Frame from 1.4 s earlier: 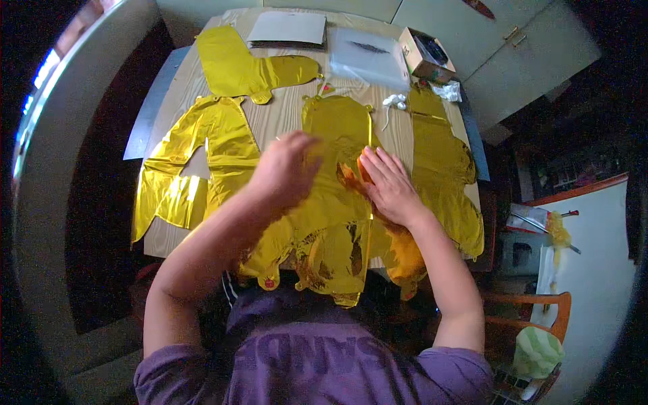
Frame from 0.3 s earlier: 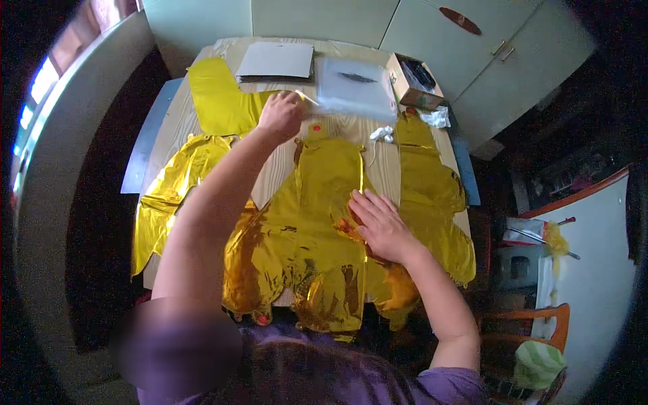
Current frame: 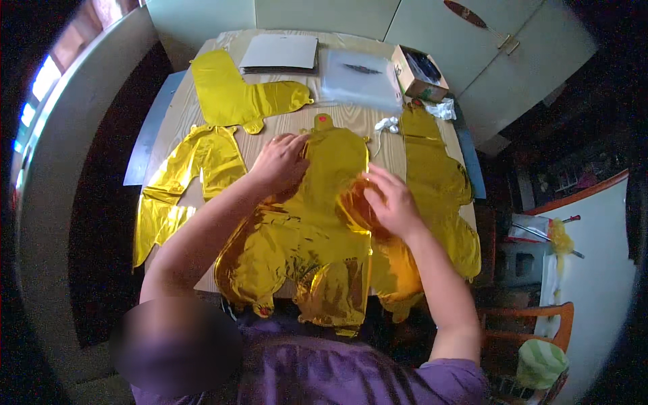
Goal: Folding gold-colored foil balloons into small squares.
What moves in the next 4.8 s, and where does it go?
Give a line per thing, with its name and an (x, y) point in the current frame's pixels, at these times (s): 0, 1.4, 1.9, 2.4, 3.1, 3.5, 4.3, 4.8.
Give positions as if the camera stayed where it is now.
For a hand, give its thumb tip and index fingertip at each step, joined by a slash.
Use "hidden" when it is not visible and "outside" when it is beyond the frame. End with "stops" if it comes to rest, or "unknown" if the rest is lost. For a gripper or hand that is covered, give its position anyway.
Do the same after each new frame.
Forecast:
large gold foil balloon with rounded flaps: (326, 225) (330, 230) (334, 236) (334, 234) stops
left hand: (305, 161)/(307, 134) (292, 248)/(307, 208) (299, 262)/(314, 215) (299, 261)/(312, 216) (300, 257)/(312, 218) (307, 250)/(315, 202) (315, 236)/(317, 188) (319, 238)/(319, 186)
right hand: (363, 196)/(363, 176) (385, 241)/(386, 216) (362, 279)/(368, 248) (370, 266)/(372, 239) (357, 263)/(355, 238) (384, 289)/(390, 286) (359, 302)/(353, 308) (360, 300)/(353, 300)

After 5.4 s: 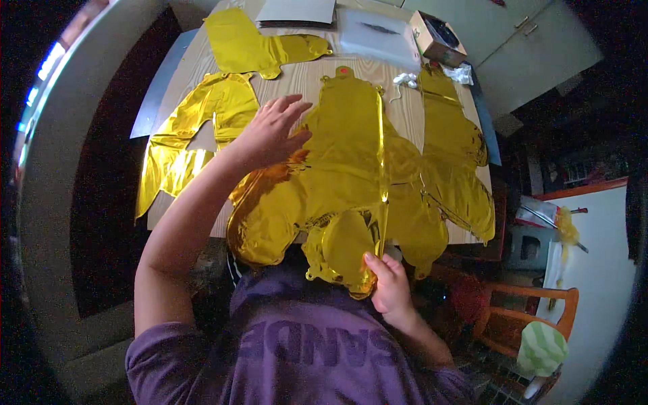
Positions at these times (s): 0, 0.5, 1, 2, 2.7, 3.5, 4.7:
large gold foil balloon with rounded flaps: (342, 177) (347, 178) (351, 176) (353, 175) (353, 174) (356, 173) (359, 180)
left hand: (306, 134)/(308, 103) (333, 192)/(350, 161) (333, 192)/(351, 159) (333, 193)/(352, 159) (332, 192)/(351, 159) (335, 193)/(355, 158) (339, 197)/(351, 156)
right hand: (369, 253)/(360, 255) (363, 249)/(358, 259) (387, 232)/(394, 208) (374, 234)/(376, 210) (375, 236)/(379, 210) (381, 232)/(388, 204) (431, 262)/(425, 253)

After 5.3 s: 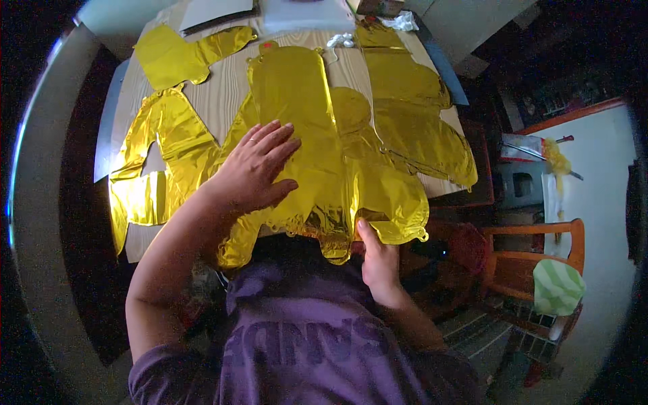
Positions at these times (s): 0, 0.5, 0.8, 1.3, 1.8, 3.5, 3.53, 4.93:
large gold foil balloon with rounded flaps: (312, 156) (311, 154) (303, 153) (295, 154) (293, 156) (296, 152) (296, 152) (299, 145)
left hand: (289, 184)/(295, 139) (292, 182)/(295, 137) (284, 178)/(286, 134) (277, 180)/(274, 139) (278, 179)/(269, 139) (307, 150)/(312, 120) (307, 150)/(311, 120) (323, 141)/(331, 114)
right hand: (362, 222)/(361, 214) (361, 217)/(364, 204) (351, 218)/(353, 206) (346, 220)/(349, 208) (351, 219)/(348, 211) (354, 216)/(353, 206) (353, 217)/(353, 207) (330, 94)/(335, 95)

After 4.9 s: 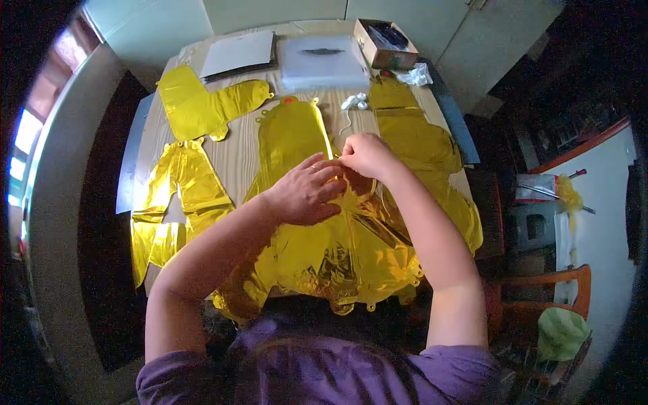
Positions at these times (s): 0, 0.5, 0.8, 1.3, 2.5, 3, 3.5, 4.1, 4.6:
left hand: (335, 210)/(343, 184) (281, 195)/(268, 160) (293, 193)/(273, 154) (272, 216)/(266, 180) (278, 268)/(268, 231) (297, 310)/(306, 304) (334, 287)/(347, 294) (338, 294)/(343, 305) (330, 292)/(338, 297)
right hand: (344, 160)/(348, 160) (343, 157)/(351, 157) (337, 158)/(343, 153) (347, 163)/(350, 150) (391, 275)/(382, 274) (381, 275)/(383, 273) (382, 283)/(380, 278) (358, 300)/(353, 301) (371, 290)/(375, 273)

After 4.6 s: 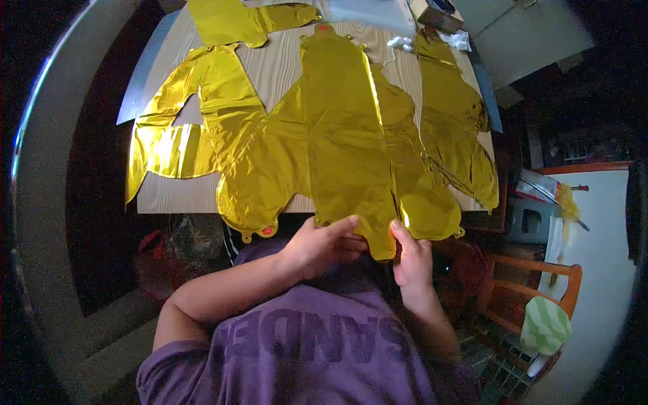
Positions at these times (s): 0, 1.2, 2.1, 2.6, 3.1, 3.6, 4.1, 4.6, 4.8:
large gold foil balloon with rounded flaps: (346, 140) (344, 136) (344, 134) (342, 134) (343, 134) (342, 132) (343, 126) stops
left hand: (355, 216)/(359, 225) (343, 174)/(348, 146) (325, 162)/(358, 141) (326, 166)/(356, 140) (353, 171)/(368, 153) (352, 173)/(373, 153) (343, 132)/(355, 100) (335, 129)/(343, 97) (334, 130)/(344, 96)
right hand: (395, 222)/(398, 207) (415, 205)/(407, 198) (387, 207)/(391, 177) (372, 200)/(372, 169) (371, 207)/(371, 173) (377, 218)/(370, 199) (381, 221)/(369, 196) (391, 95)/(405, 93) (388, 93)/(398, 96)

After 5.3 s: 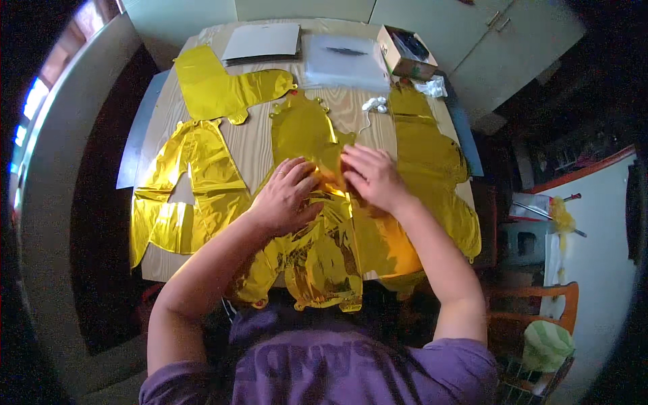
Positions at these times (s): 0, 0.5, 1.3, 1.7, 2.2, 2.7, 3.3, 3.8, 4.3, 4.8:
left hand: (317, 207)/(321, 175) (315, 206)/(319, 175) (272, 218)/(278, 190) (263, 240)/(260, 209) (254, 230)/(255, 202) (319, 232)/(325, 187) (317, 234)/(326, 187) (313, 231)/(324, 188) (304, 223)/(322, 189) (303, 228)/(321, 188)
right hand: (347, 172)/(343, 155) (345, 181)/(339, 156) (348, 186)/(343, 153) (344, 179)/(340, 147) (344, 179)/(338, 149) (346, 178)/(340, 148) (416, 274)/(411, 275) (326, 295)/(334, 287) (339, 233)/(347, 203) (340, 228)/(348, 189)

